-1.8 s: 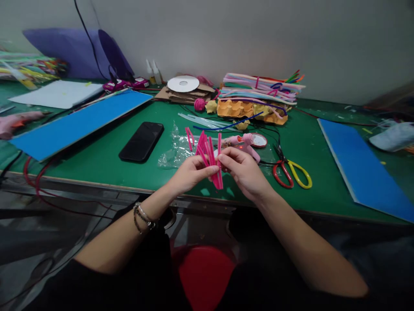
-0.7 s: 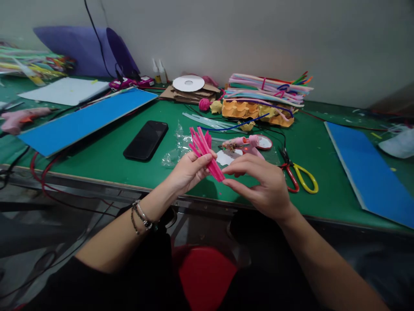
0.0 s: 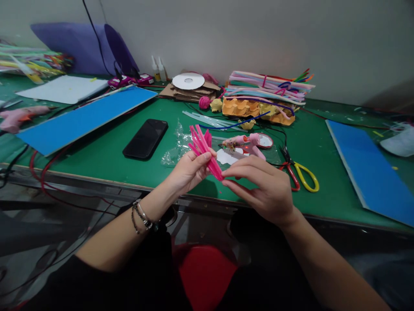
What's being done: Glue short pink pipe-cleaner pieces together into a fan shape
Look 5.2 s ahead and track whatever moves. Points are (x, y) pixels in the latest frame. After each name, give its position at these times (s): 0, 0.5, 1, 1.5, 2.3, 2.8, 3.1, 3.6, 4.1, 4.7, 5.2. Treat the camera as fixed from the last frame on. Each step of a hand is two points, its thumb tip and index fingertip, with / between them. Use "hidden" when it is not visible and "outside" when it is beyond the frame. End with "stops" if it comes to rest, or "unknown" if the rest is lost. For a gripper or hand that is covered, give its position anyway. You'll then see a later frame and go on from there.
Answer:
right hand: (225, 182)/(221, 179) (224, 178)/(224, 177) (226, 175)/(226, 177) (227, 176)/(223, 175) (231, 176)/(224, 175) (229, 175)/(225, 173) (229, 175)/(224, 174) (228, 173)/(224, 176) (231, 168)/(224, 170) stops

